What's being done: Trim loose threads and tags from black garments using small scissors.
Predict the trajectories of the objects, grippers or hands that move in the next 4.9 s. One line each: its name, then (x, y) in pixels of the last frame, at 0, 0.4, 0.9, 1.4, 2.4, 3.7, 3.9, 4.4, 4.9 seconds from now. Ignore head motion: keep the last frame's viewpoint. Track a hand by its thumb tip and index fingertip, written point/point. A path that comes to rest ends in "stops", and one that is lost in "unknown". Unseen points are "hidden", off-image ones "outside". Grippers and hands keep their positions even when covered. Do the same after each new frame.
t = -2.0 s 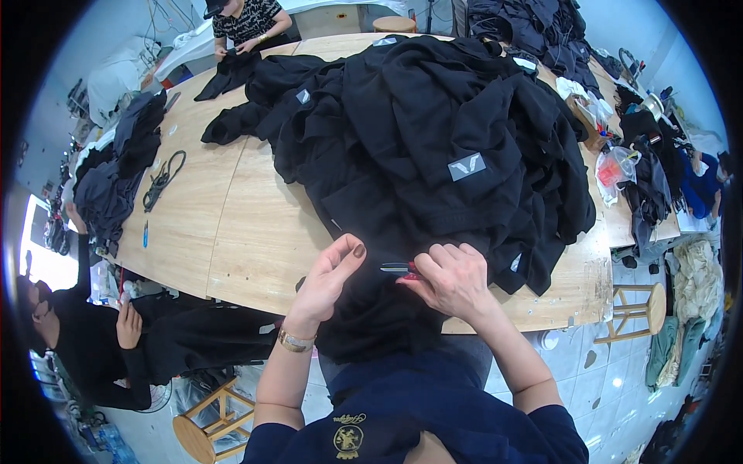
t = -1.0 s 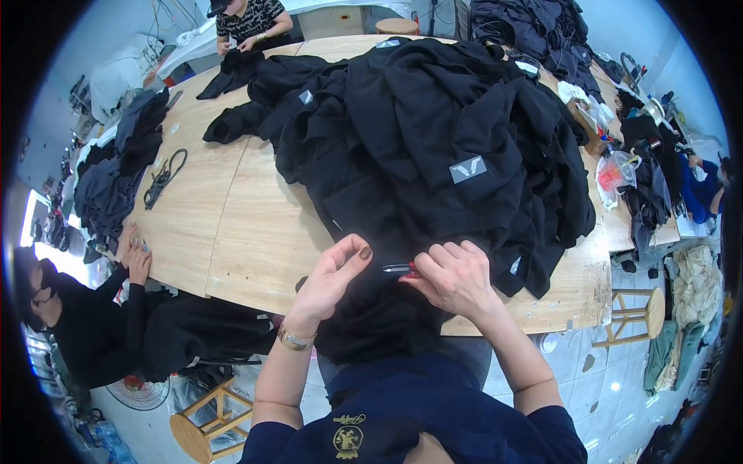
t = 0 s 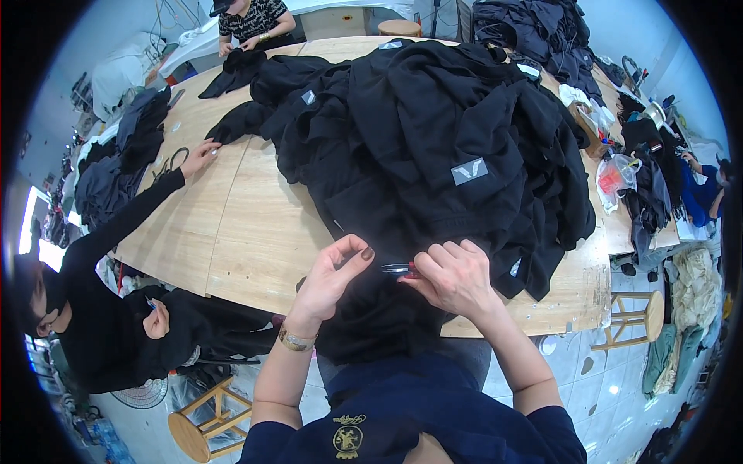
red-handled thread snips: (405, 269) (404, 269) (403, 270) (428, 245) (475, 252) (487, 248) (485, 251) (479, 262) (448, 251)
black garment: (374, 309) (374, 310) (373, 310) (377, 308) (391, 306) (391, 302) (395, 302) (402, 304) (392, 307)
left hand: (371, 253)/(370, 257) (374, 254)/(372, 258) (375, 254)/(373, 258) (373, 247)/(374, 254) (365, 284)/(364, 279) (318, 276)/(337, 271) (359, 279)/(370, 279) (379, 270)/(374, 262) (388, 277)/(381, 263)

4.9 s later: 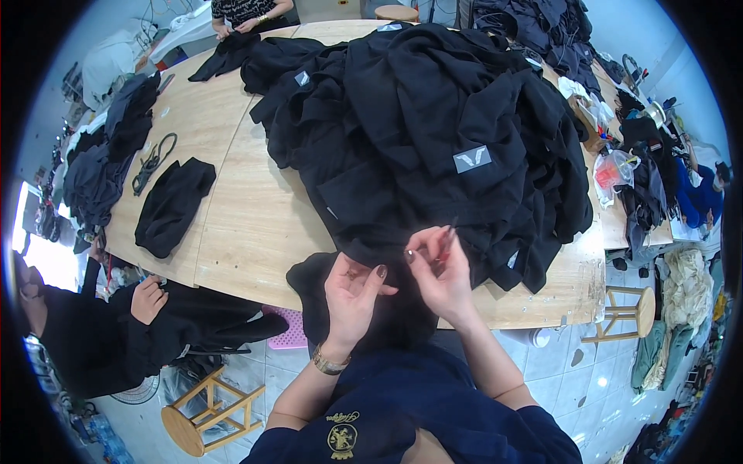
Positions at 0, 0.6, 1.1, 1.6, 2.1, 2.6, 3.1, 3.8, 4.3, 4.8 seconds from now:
red-handled thread snips: (447, 241) (406, 270) (405, 272) (407, 271) (419, 262) (405, 268) (446, 242) (457, 249) (452, 271) (460, 256)
black garment: (388, 299) (384, 301) (385, 303) (385, 303) (388, 302) (386, 305) (390, 299) (360, 298) (360, 291) (370, 286)
left hand: (383, 268)/(376, 253) (379, 267)/(370, 253) (382, 271)/(375, 258) (378, 270)/(373, 254) (374, 268)/(371, 255) (371, 266)/(369, 255) (373, 273)/(366, 260) (274, 259)/(253, 246) (400, 286)/(399, 276) (392, 291)/(374, 279)
right hand: (407, 254)/(427, 256) (397, 283)/(420, 278) (395, 285)/(414, 280) (397, 284)/(416, 279) (406, 274)/(424, 276) (398, 280)/(421, 274) (427, 251)/(447, 259) (432, 264)/(444, 254) (426, 288)/(442, 276) (420, 276)/(441, 269)

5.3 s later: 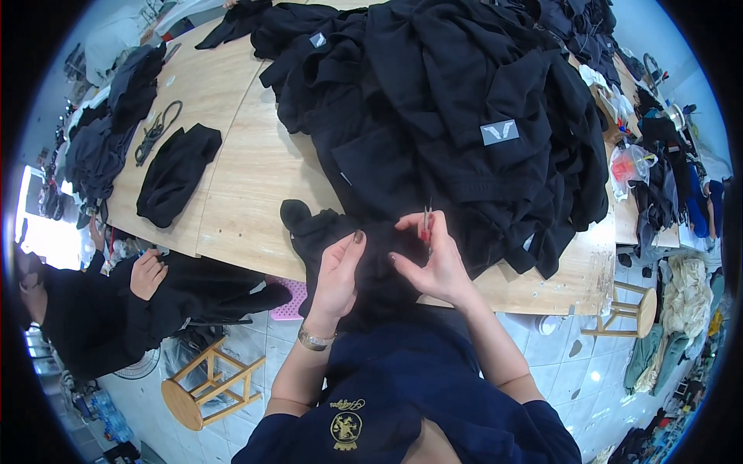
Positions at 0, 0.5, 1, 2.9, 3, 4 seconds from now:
red-handled thread snips: (427, 230) (456, 200) (464, 196) (405, 234) (405, 234) (436, 201)
left hand: (357, 238)/(375, 239) (359, 238)/(364, 240) (355, 231)/(370, 225) (378, 240)/(379, 230) (378, 240)/(379, 231) (351, 236)/(359, 221)
right hand: (399, 252)/(420, 229) (416, 223)/(441, 215) (422, 215)/(448, 208) (406, 241)/(429, 234) (406, 241)/(429, 234) (418, 217)/(437, 208)

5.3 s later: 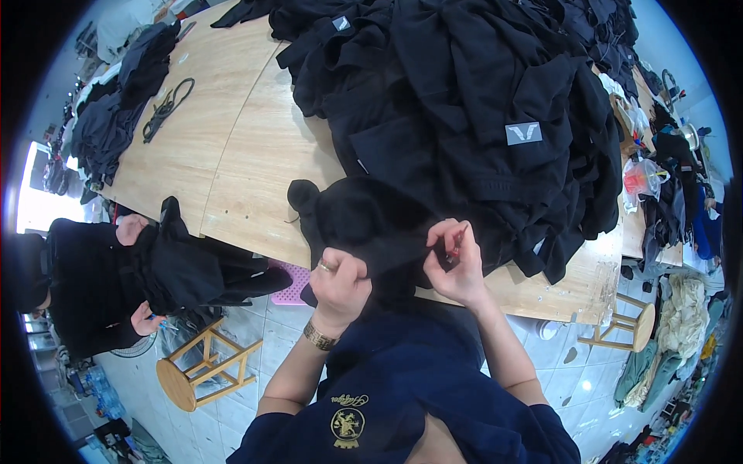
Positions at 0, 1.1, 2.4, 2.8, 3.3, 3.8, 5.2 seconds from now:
red-handled thread snips: (454, 248) (458, 255) (562, 246) (498, 224) (464, 210) (454, 244) (457, 223)
black garment: (374, 238) (359, 257) (341, 230) (368, 224) (358, 232) (387, 230) (375, 238)
left hand: (355, 263)/(360, 266) (328, 239)/(325, 243) (186, 241)/(241, 187) (231, 237)/(312, 193) (238, 224)/(294, 198) (290, 248)/(384, 196) (309, 251)/(328, 235)
right hand: (430, 253)/(445, 244) (417, 248)/(443, 242) (512, 232)/(539, 239) (450, 231)/(475, 232) (432, 221)/(445, 209) (383, 282)/(435, 242) (438, 246)/(445, 223)

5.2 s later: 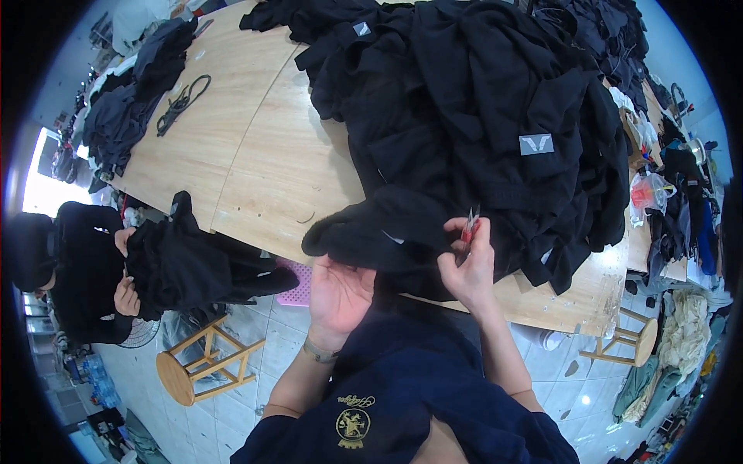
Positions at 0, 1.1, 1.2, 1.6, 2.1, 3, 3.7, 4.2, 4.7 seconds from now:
red-handled thread snips: (469, 230) (440, 246) (452, 244) (449, 269) (427, 265) stops
left hand: (322, 250)/(343, 235) (394, 261)/(399, 262) (391, 257)/(399, 262) (382, 246)/(392, 256) (378, 247)/(394, 247) (374, 248)/(395, 251) (374, 249)/(394, 250) (374, 249)/(395, 249) (374, 248)/(396, 258)
right hand: (449, 252)/(458, 229) (419, 256)/(430, 250) (424, 257)/(437, 252) (423, 282)/(443, 272) (423, 273)/(442, 273) stops

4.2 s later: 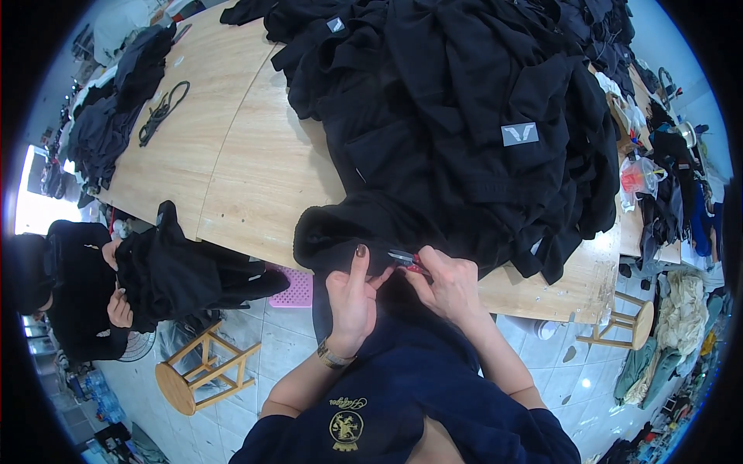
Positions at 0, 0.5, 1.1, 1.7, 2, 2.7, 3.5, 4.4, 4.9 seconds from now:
red-handled thread snips: (413, 262) (414, 261) (411, 262) (410, 266) (408, 266) (403, 266) (405, 247) (462, 209) (491, 207)
black garment: (367, 241) (367, 240) (368, 241) (367, 241) (368, 241) (362, 240) (355, 248) (372, 255) (384, 259)
left hand: (356, 250)/(378, 249) (356, 249)/(380, 259) (357, 251)/(376, 250) (355, 252)/(375, 253) (357, 252)/(374, 254) (340, 255)/(364, 250) (323, 263)/(345, 246) (314, 250)/(279, 236) (311, 217)/(344, 219)

